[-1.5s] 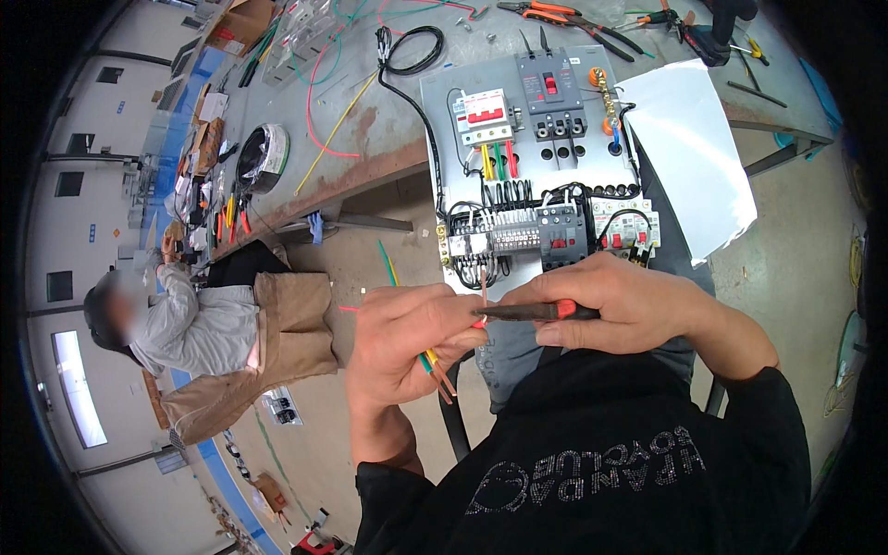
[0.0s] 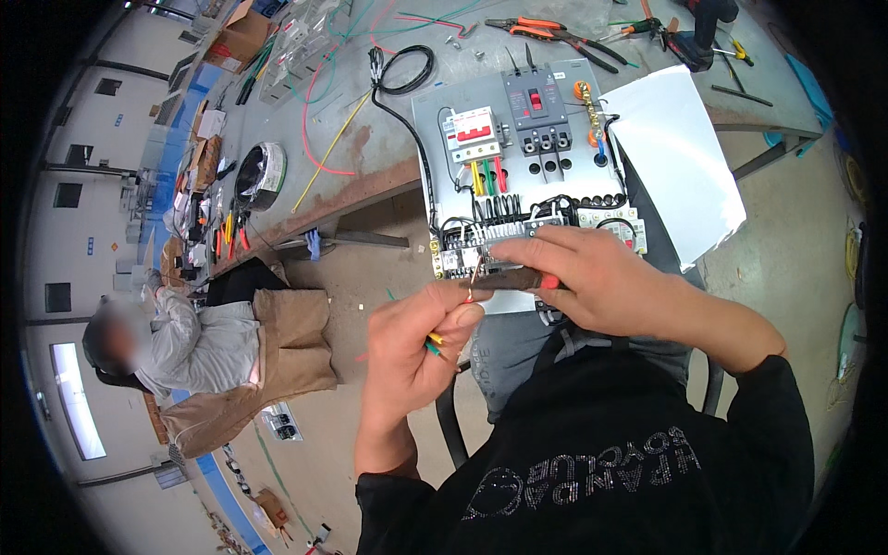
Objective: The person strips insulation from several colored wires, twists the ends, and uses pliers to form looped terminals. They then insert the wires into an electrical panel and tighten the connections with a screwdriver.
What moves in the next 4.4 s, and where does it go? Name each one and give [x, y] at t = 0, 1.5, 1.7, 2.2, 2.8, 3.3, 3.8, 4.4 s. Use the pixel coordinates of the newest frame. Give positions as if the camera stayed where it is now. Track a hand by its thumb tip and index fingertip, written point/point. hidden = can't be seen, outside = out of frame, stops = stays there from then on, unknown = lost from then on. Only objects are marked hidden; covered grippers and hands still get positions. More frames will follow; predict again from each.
red-handled needle-nose pliers: [530, 280] [565, 404] [552, 395] [565, 332] [569, 309] [586, 316] [590, 305] [575, 275]
bunch of red, yellow and green wires: [423, 333] [428, 375] [417, 371] [432, 353] [452, 343] [457, 343] [473, 346] [460, 326]
left hand: [470, 312]/[478, 295] [484, 403]/[522, 349] [478, 382]/[516, 327] [500, 328]/[509, 268] [508, 317]/[512, 270] [513, 329]/[524, 290] [527, 321]/[537, 276] [517, 293]/[507, 246]
right hand: [539, 292]/[510, 253] [593, 434]/[586, 460] [557, 447]/[559, 448] [535, 351]/[543, 325] [544, 339]/[531, 315] [560, 357]/[566, 344] [554, 318]/[562, 302] [556, 295]/[543, 261]

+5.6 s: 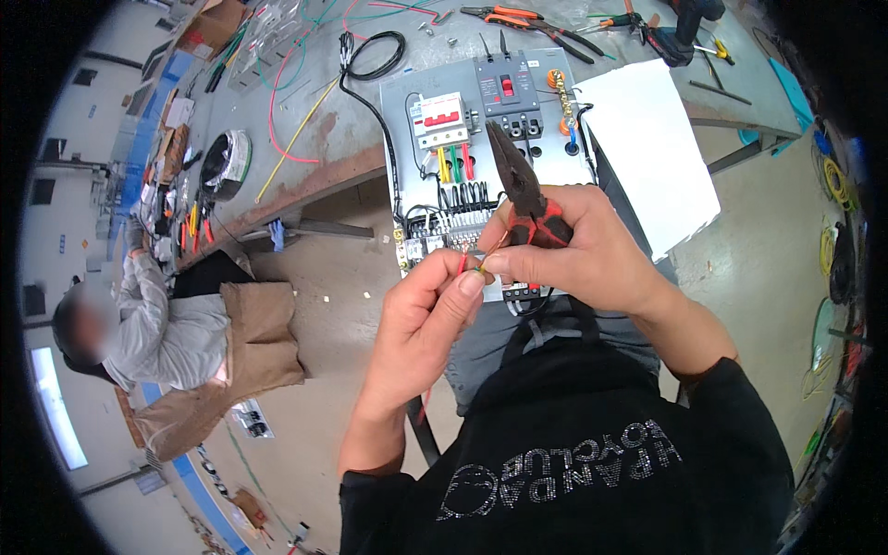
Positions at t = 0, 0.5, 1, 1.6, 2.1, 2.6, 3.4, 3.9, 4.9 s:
red-handled needle-nose pliers: [527, 201] [521, 215] [512, 244] [515, 259] [520, 349] [520, 346] [530, 345] [537, 339] [537, 311]
bunch of red, yellow and green wires: [437, 308] [424, 301] [405, 298] [406, 302] [385, 355] [395, 356] [402, 338] [412, 352] [416, 342]
left hand: [475, 277]/[485, 288] [437, 263]/[454, 246] [428, 263]/[438, 240] [440, 275]/[441, 254] [459, 361]/[446, 325] [474, 377]/[451, 341] [488, 371]/[466, 335] [489, 366]/[470, 337] [493, 349]/[476, 322]
right hand: [498, 265]/[495, 250] [504, 256]/[494, 248] [526, 257]/[513, 204] [525, 277]/[516, 245] [520, 393]/[513, 379] [518, 386]/[488, 372] [528, 380]/[500, 363] [524, 364]/[507, 338] [540, 316]/[501, 282]

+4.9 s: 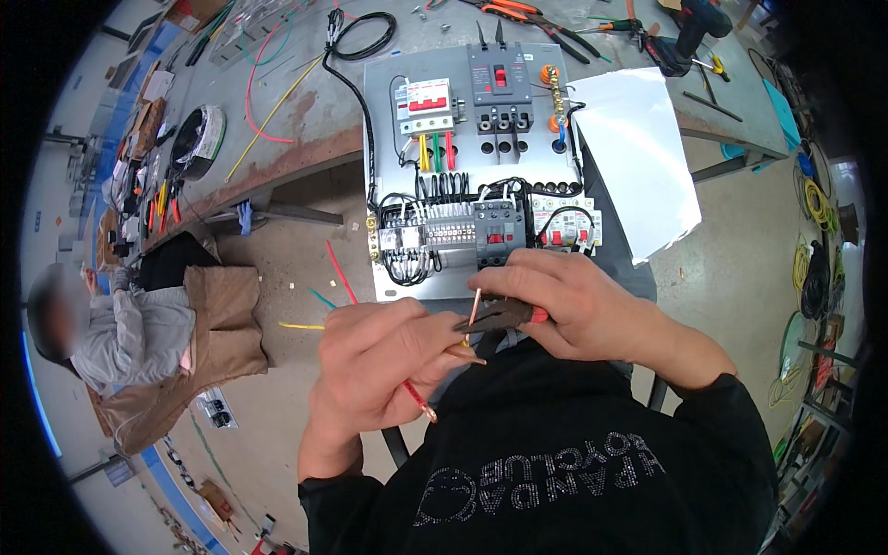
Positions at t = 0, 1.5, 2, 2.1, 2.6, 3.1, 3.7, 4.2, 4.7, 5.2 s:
red-handled needle-nose pliers: [519, 312] [525, 399] [511, 375] [510, 357] [515, 274] [535, 332] [536, 315] [539, 292] [540, 265] [532, 250]
bunch of red, yellow and green wires: [391, 343] [376, 375] [360, 368] [363, 361] [400, 332] [391, 351] [396, 345] [369, 333] [385, 334] [408, 336]
left hand: [475, 353]/[458, 324] [442, 412]/[464, 361] [441, 377]/[440, 319] [444, 354]/[434, 301] [464, 291]/[453, 245] [481, 342]/[471, 289] [468, 324]/[470, 273] [431, 316]/[450, 256] [450, 294]/[450, 243] [468, 292]/[459, 235]
right hand: [521, 318]/[483, 280] [558, 429]/[509, 480] [489, 417]/[488, 406] [478, 394]/[478, 377] [491, 267]/[485, 235] [528, 383]/[496, 380] [505, 331]/[494, 299] [518, 323]/[505, 304] [524, 276]/[501, 213] [513, 270]/[480, 193]

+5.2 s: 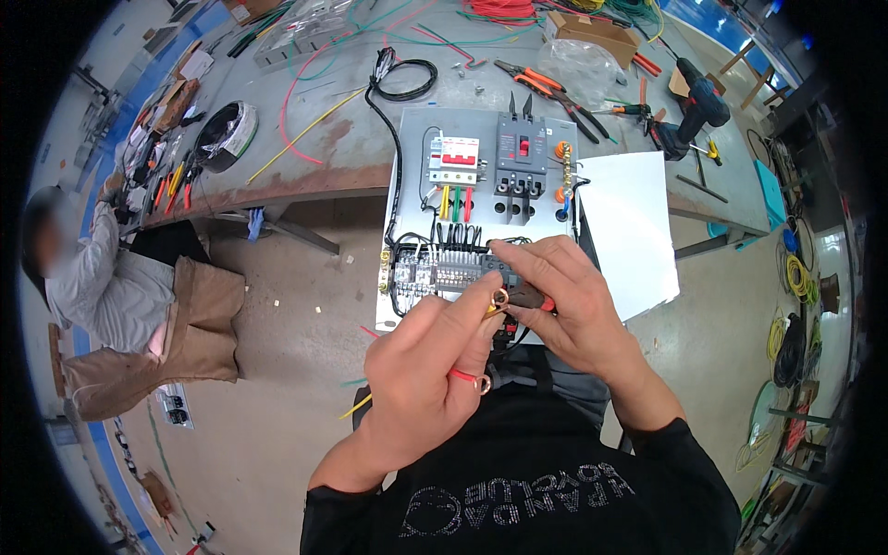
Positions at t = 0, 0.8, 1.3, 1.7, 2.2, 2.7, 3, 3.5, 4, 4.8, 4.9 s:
red-handled needle-nose pliers: [534, 297] [532, 287] [540, 303] [537, 314] [547, 333] [540, 329] [559, 271] [537, 241] [530, 232] [500, 262] [496, 265]
bunch of red, yellow and green wires: [430, 351] [432, 348] [428, 353] [432, 350] [424, 348] [424, 346] [386, 320] [427, 322] [428, 316] [402, 307] [403, 308]
left hand: [484, 322]/[489, 273] [496, 313]/[499, 274] [496, 315]/[498, 275] [490, 312]/[490, 268] [495, 337]/[505, 291] [472, 333]/[498, 278] [434, 278]/[437, 234] [478, 295]/[480, 247] [458, 289]/[473, 275] [428, 276]/[432, 244] [430, 275]/[433, 243]
right hand: [515, 313]/[501, 244] [526, 283]/[507, 226] [519, 312]/[492, 276] [504, 325]/[491, 299] [524, 367]/[508, 354] [503, 347]/[497, 332] [526, 313]/[526, 306] [499, 269]/[508, 277] [507, 259]/[491, 259] [495, 278]/[511, 256] [493, 281]/[512, 259]

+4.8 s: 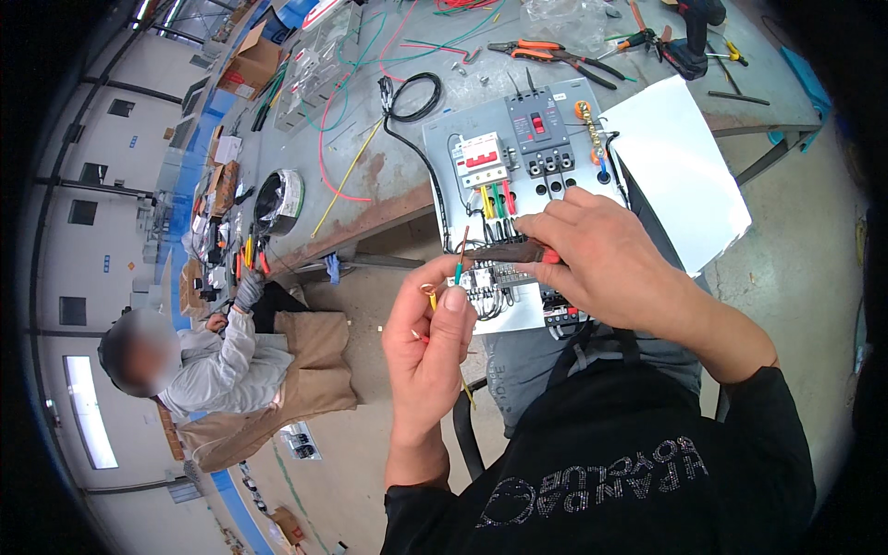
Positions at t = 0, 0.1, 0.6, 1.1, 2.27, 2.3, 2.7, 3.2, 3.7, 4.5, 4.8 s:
red-handled needle-nose pliers: [533, 253] [530, 256] [542, 278] [543, 356] [547, 319] [549, 320] [563, 374] [560, 393] [564, 420] [559, 329] [553, 308]
bunch of red, yellow and green wires: [443, 322] [444, 322] [453, 326] [437, 370] [449, 363] [448, 364] [446, 379] [443, 387] [444, 397] [454, 381] [457, 363]
left hand: [456, 290]/[458, 258] [459, 288]/[459, 256] [475, 301]/[480, 276] [491, 363]/[485, 341] [507, 347]/[497, 325] [507, 348]/[498, 323] [499, 378]/[504, 341] [500, 393]/[506, 360] [514, 423]/[525, 375] [494, 352]/[493, 293] [501, 334]/[497, 278]
right hand: [531, 271]/[543, 244] [531, 273]/[545, 246] [537, 298]/[555, 274] [529, 394]/[540, 382] [546, 337]/[529, 312] [545, 342]/[528, 316] [580, 420]/[565, 440] [586, 435]/[578, 461] [583, 452]/[590, 471] [541, 334]/[548, 314] [527, 323]/[526, 299]

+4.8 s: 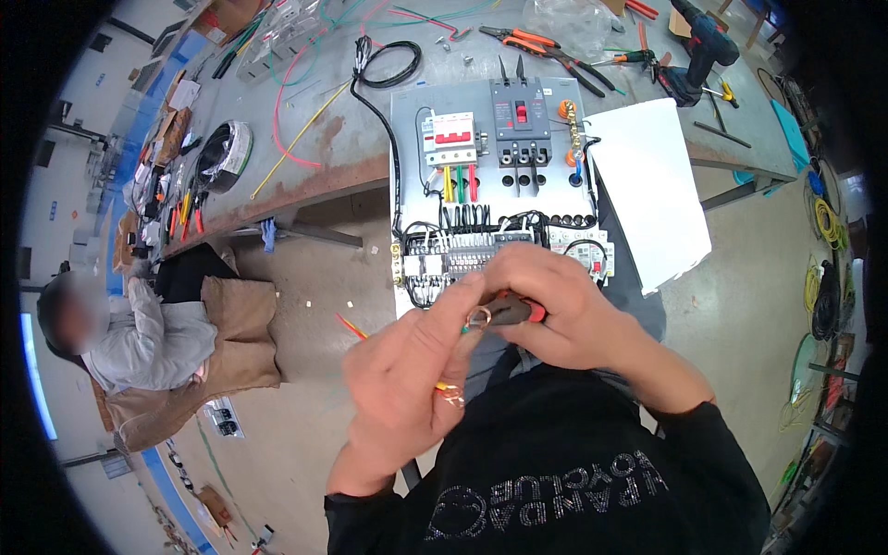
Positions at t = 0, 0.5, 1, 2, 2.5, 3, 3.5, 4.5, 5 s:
red-handled needle-nose pliers: [520, 311] [544, 349] [541, 338] [560, 255] [542, 283] [548, 253] [617, 77] [632, 68] [632, 68]
bunch of red, yellow and green wires: [413, 365] [417, 368] [423, 370] [431, 332] [436, 323] [443, 315] [385, 292] [412, 274] [437, 284]
left hand: [462, 334]/[473, 272] [482, 347]/[490, 300] [466, 349]/[491, 280] [476, 319]/[488, 258] [476, 304]/[475, 248] [488, 299]/[485, 261] [404, 240]/[414, 258] [448, 229]/[458, 248] [480, 254]/[485, 262]
right hand: [490, 324]/[491, 297] [518, 397]/[518, 389] [507, 351]/[512, 332] [506, 299]/[506, 287] [489, 312]/[489, 284] [489, 289]/[494, 274] [606, 98]/[620, 93] [433, 232]/[420, 210] [454, 238]/[460, 234]

